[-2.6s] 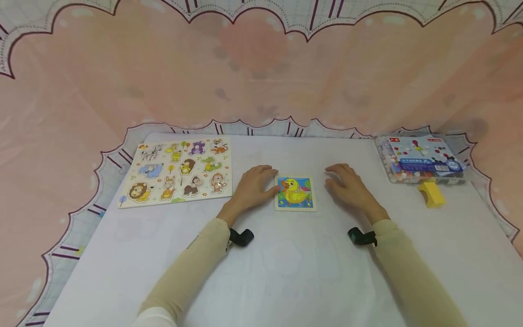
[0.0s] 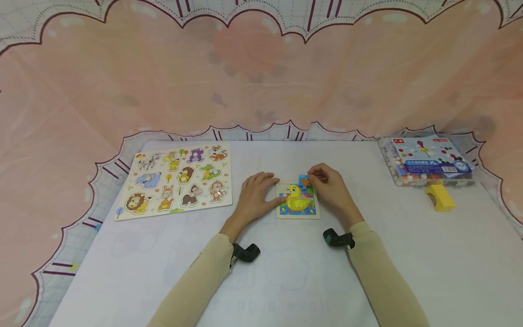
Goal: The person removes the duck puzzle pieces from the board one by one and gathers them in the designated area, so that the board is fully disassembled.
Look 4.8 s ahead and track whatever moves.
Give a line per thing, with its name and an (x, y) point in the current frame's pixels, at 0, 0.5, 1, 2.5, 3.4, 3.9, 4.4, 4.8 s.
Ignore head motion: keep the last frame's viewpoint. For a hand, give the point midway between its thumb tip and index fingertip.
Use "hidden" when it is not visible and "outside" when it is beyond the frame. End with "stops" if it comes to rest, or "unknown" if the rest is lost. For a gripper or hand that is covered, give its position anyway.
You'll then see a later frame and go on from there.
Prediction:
blue puzzle piece with orange beak: (305, 181) (315, 180) (322, 180) hidden (326, 181) stops
right hand: (303, 175) (313, 174) (321, 174) (314, 176) (287, 189) (288, 187) (288, 184) (292, 183)

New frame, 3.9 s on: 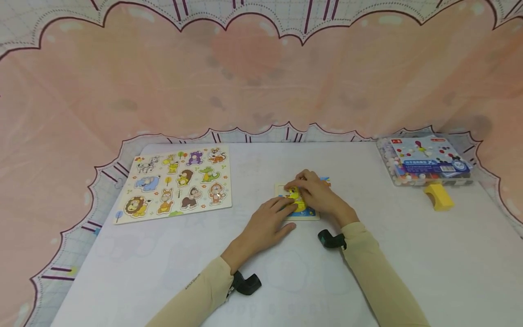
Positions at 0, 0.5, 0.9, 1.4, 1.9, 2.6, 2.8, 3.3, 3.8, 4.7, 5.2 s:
duck head puzzle piece: (294, 191) (293, 190) (296, 188) (308, 184) (320, 183) (333, 181) (336, 181) (338, 180) (337, 181) (341, 181) (344, 182)
right hand: (288, 189) (287, 185) (291, 184) (302, 180) (314, 177) (328, 175) (331, 175) (332, 175) (332, 176) (323, 173) (303, 185)

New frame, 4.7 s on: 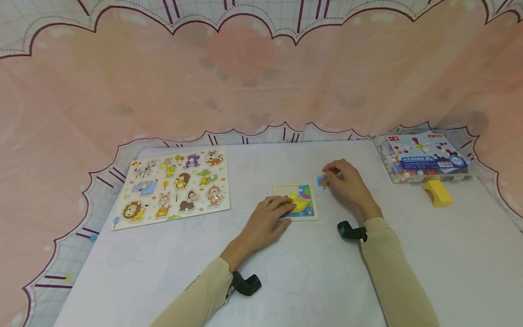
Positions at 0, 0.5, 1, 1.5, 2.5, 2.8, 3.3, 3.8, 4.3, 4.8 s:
blue and green corner puzzle piece: (305, 190) (305, 190) (305, 193) (304, 189) (309, 186) (317, 182) (329, 177) (341, 176) (348, 176) (354, 177)
left hand: (288, 213) (288, 213) (294, 212) (300, 210) stops
right hand: (321, 172) (300, 185) (297, 190) (296, 186) (298, 191) (306, 187) (318, 182) (328, 179) (335, 178) (343, 179)

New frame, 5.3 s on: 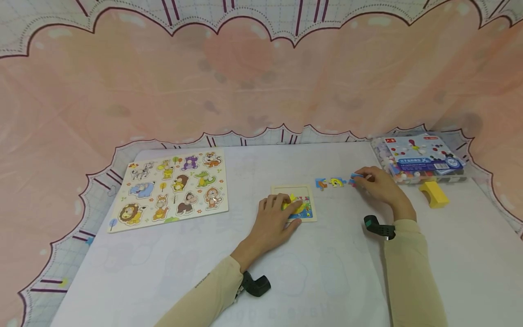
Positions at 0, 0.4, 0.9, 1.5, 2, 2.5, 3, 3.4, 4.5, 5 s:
blue and yellow edge puzzle piece: hidden hidden hidden (282, 204) (282, 204) (282, 204) (282, 204) (283, 203) (294, 197) (302, 195)
left hand: (296, 211) (296, 211) (291, 208) (278, 200) (276, 199) unknown
right hand: (348, 178) (349, 176) (349, 177) (345, 169) (303, 184) (281, 199) (281, 200) (281, 201) (293, 196) (301, 195)

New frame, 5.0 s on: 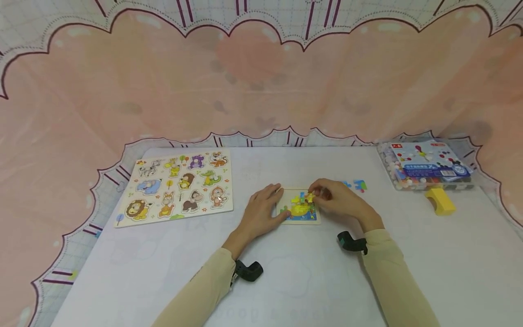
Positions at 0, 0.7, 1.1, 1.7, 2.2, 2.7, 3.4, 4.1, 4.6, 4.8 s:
blue and yellow edge puzzle piece: (307, 197) (321, 198) (325, 199) (328, 199) (328, 199) hidden hidden hidden hidden hidden
right hand: (306, 197) (319, 197) (323, 197) (327, 198) (326, 197) (314, 196) (302, 198) (299, 201) stops

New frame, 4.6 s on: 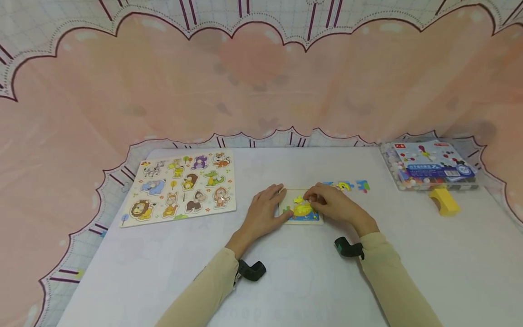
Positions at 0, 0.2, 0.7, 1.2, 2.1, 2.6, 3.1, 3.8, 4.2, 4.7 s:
yellow duck body puzzle piece: (301, 204) (301, 204) (303, 202) (302, 202) (318, 195) (330, 193) (336, 196) (343, 199) stops
right hand: (302, 202) (302, 202) (302, 201) (301, 201) (318, 195) (329, 193) (336, 195) (342, 198) stops

